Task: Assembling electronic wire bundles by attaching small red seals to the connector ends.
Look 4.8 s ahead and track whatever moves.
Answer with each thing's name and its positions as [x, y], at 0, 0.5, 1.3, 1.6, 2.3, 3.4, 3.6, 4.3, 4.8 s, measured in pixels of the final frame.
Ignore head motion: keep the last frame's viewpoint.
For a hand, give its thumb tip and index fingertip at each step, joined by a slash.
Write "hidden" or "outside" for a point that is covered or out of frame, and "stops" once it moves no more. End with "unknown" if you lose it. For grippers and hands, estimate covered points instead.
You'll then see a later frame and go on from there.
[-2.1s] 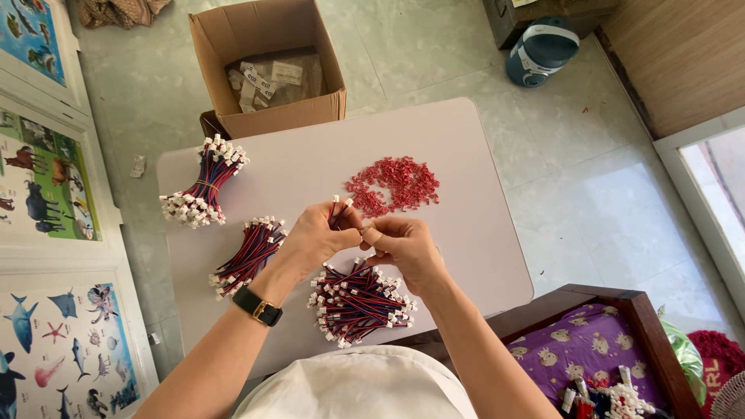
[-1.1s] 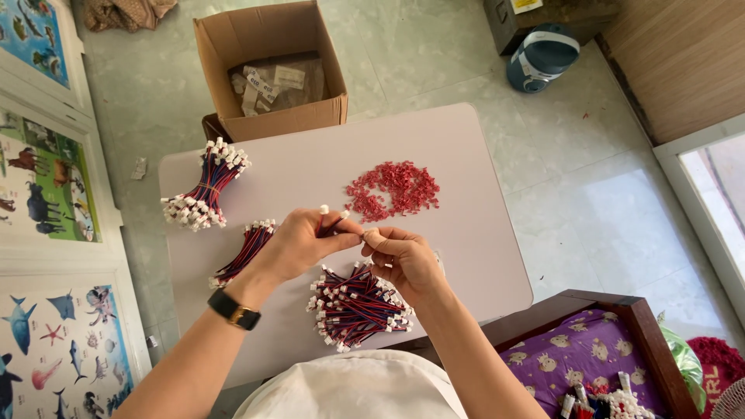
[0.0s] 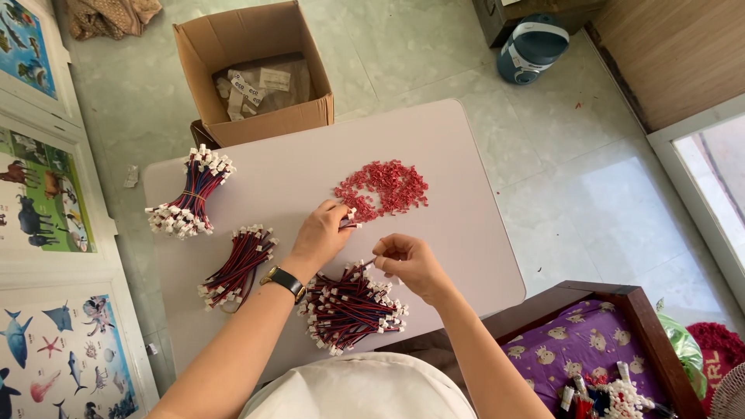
small bunch of red and blue wires with white connectors: [348, 219] [339, 228] [336, 234] [332, 235] [327, 217] [344, 212] [338, 220] [352, 213] [336, 215]
red and blue wire with white connectors: [370, 262] [360, 240] [359, 240] [371, 246] [319, 252] hidden hidden hidden hidden
red and blue wire with white connectors: hidden hidden hidden hidden hidden hidden hidden [375, 278] [356, 237]
left hand: [351, 231]/[347, 218] [357, 240]/[358, 233] [347, 238]/[355, 231] [353, 236]/[360, 233] [334, 222]/[337, 244] [349, 222]/[345, 214] [344, 233]/[342, 229] [350, 220]/[348, 214] [357, 222]/[358, 231]
right hand: [372, 264]/[375, 253] [366, 230]/[364, 233] [355, 231]/[353, 231] [363, 232]/[360, 233] [381, 261]/[378, 263] [379, 297]/[375, 289] [383, 278]/[382, 266] [377, 287]/[376, 279] [362, 226]/[358, 229]

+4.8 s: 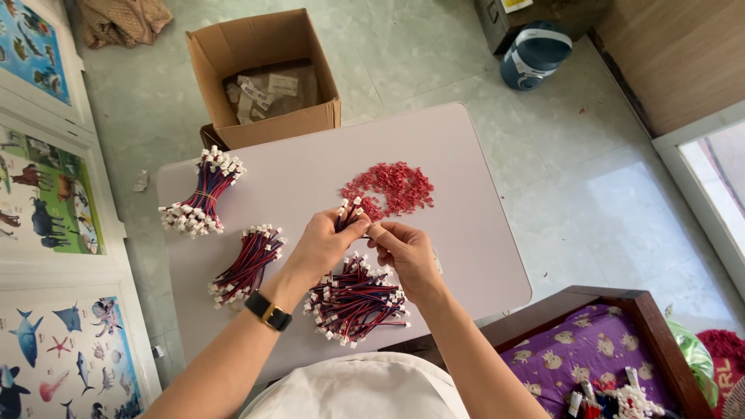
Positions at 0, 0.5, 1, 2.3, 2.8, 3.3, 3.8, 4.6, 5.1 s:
small bunch of red and blue wires with white connectors: [347, 215] [349, 226] [353, 239] [362, 221] [364, 216] [354, 234] [336, 239] [357, 229] [343, 199]
left hand: [367, 223]/[368, 232] [363, 237]/[366, 228] [361, 243]/[376, 231] [359, 231]/[358, 225] [376, 230]/[369, 233] [371, 239]/[373, 236] [365, 243]/[368, 237] [372, 238]/[367, 247] [344, 211]/[341, 204]
right hand: [372, 226]/[368, 230] [380, 230]/[385, 210] [374, 234]/[372, 239] [392, 304]/[398, 300] [390, 244]/[387, 242] [384, 238]/[388, 218] [371, 233]/[367, 239] [380, 237]/[378, 239] [394, 275]/[397, 274]

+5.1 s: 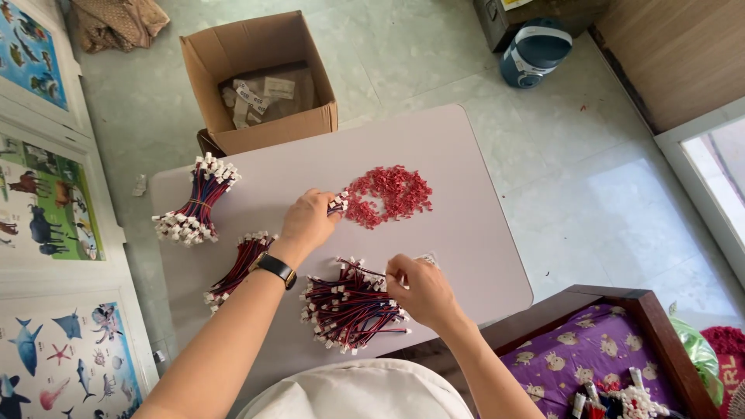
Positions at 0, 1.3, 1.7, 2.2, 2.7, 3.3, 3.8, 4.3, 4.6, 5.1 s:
small bunch of red and blue wires with white connectors: [336, 205] [346, 230] [344, 232] [347, 239] [347, 231] [341, 223] [340, 204] [345, 226] [343, 231] [348, 235]
red and blue wire with white connectors: [368, 271] [361, 254] [366, 243] [371, 243] [372, 238] hidden hidden hidden hidden hidden
red and blue wire with white connectors: hidden hidden hidden hidden hidden hidden [377, 278] [365, 241] [371, 240] [372, 242]
left hand: [338, 217]/[334, 210] [374, 236]/[371, 231] [358, 239]/[364, 234] [364, 240]/[370, 237] [367, 236]/[367, 242] [356, 229]/[361, 243] [337, 216]/[334, 211] [365, 229]/[361, 234] [371, 239]/[361, 240] [364, 243]/[363, 230]
right hand: [388, 282]/[391, 280] [377, 234]/[372, 235] [375, 235]/[372, 240] [374, 234]/[371, 241] [378, 231]/[375, 241] [383, 260]/[383, 254] [388, 277]/[386, 273] [370, 229]/[366, 236] [376, 234]/[373, 233] [376, 231]/[372, 231]

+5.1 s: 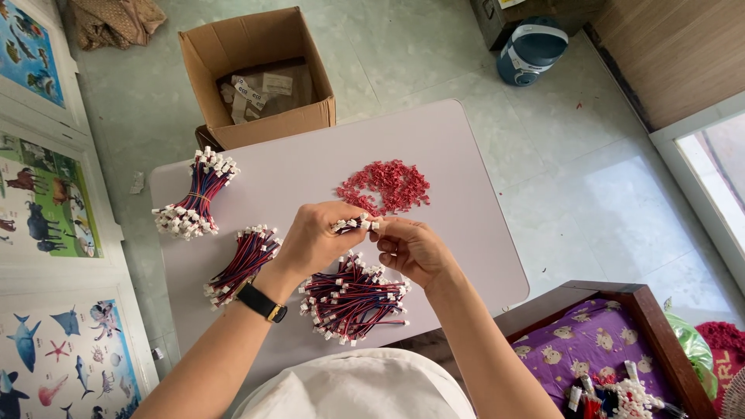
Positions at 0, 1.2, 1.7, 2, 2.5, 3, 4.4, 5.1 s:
small bunch of red and blue wires with white connectors: [352, 226] [348, 232] [357, 219] [335, 202] [335, 203] [349, 209] [363, 236] [357, 230]
red and blue wire with white connectors: hidden hidden hidden hidden [372, 259] [373, 253] [380, 241] [377, 240]
left hand: [367, 234]/[367, 221] [369, 241]/[367, 239] [363, 227]/[365, 239] [343, 215]/[335, 219] [338, 213]/[334, 208] [344, 220]/[345, 212] [375, 242]/[379, 235] [369, 239]/[375, 234]
right hand: [379, 223]/[375, 223] [376, 235]/[372, 240] [386, 235]/[385, 233] [407, 289]/[409, 287] [383, 248]/[381, 244] [388, 239]/[387, 236] [383, 236]/[380, 242] [384, 234]/[378, 239]

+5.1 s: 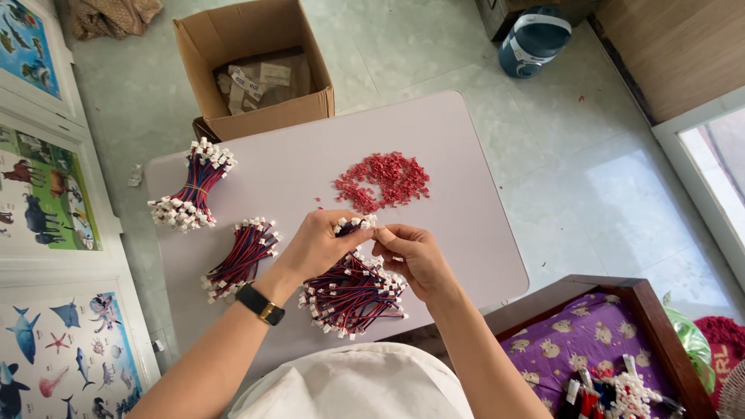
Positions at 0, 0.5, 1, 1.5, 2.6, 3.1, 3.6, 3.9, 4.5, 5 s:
small bunch of red and blue wires with white connectors: [353, 226] [296, 186] [323, 207] [342, 219] [339, 224] [339, 225] [320, 197] [315, 199] [337, 205] [337, 216]
red and blue wire with white connectors: [374, 236] [323, 222] hidden hidden hidden hidden hidden hidden hidden hidden
red and blue wire with white connectors: hidden hidden [349, 256] [362, 239] [358, 234] [359, 232] [314, 231] hidden hidden hidden
red and blue wire with white connectors: hidden hidden hidden hidden hidden hidden hidden [362, 264] [343, 234] [360, 227]
left hand: [366, 235]/[371, 230] [312, 186]/[320, 200] [314, 219]/[313, 214] [355, 224]/[358, 219] [345, 233]/[354, 220] [347, 232]/[355, 223] [333, 206]/[335, 223] [319, 206]/[312, 208] [347, 220]/[344, 225] [354, 228]/[352, 217]
right hand: [380, 230]/[374, 235] [356, 271]/[360, 262] [362, 267]/[357, 263] [367, 223]/[359, 230] [365, 226]/[362, 232] [365, 222]/[359, 229] [380, 245]/[385, 241] [388, 278]/[388, 276] [358, 221]/[356, 224] [367, 222]/[362, 218]

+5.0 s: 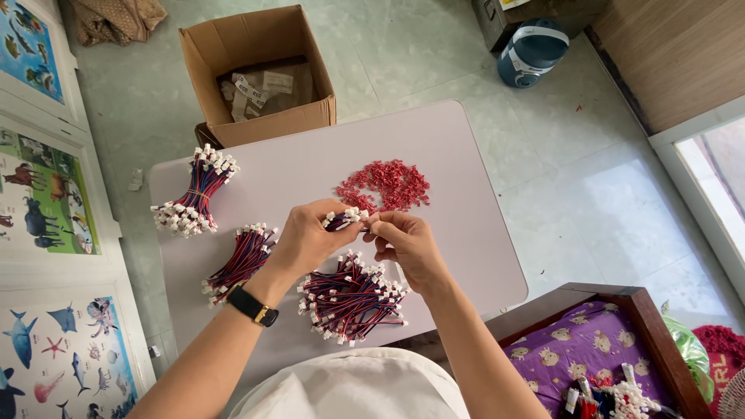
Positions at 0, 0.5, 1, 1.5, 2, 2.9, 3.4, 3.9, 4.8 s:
small bunch of red and blue wires with white connectors: [343, 219] [353, 227] [354, 214] [318, 207] [343, 212] [353, 230] [354, 234] [360, 219] [328, 201]
red and blue wire with white connectors: hidden hidden hidden [387, 293] [347, 251] [367, 245] [377, 240] [372, 233] hidden
left hand: [360, 230]/[358, 220] [363, 232]/[369, 226] [377, 230]/[364, 224] [319, 217]/[312, 217] [359, 223]/[360, 222] [365, 238]/[364, 240] [368, 246]/[369, 237] [381, 238]/[373, 233] [315, 211]/[316, 203]
right hand: [372, 225]/[367, 221] [376, 224]/[373, 233] [368, 221]/[365, 229] [391, 298]/[392, 296] [374, 244]/[369, 244] [376, 238]/[376, 240] [385, 235]/[381, 244] [374, 231]/[373, 241] [386, 288]/[385, 283]

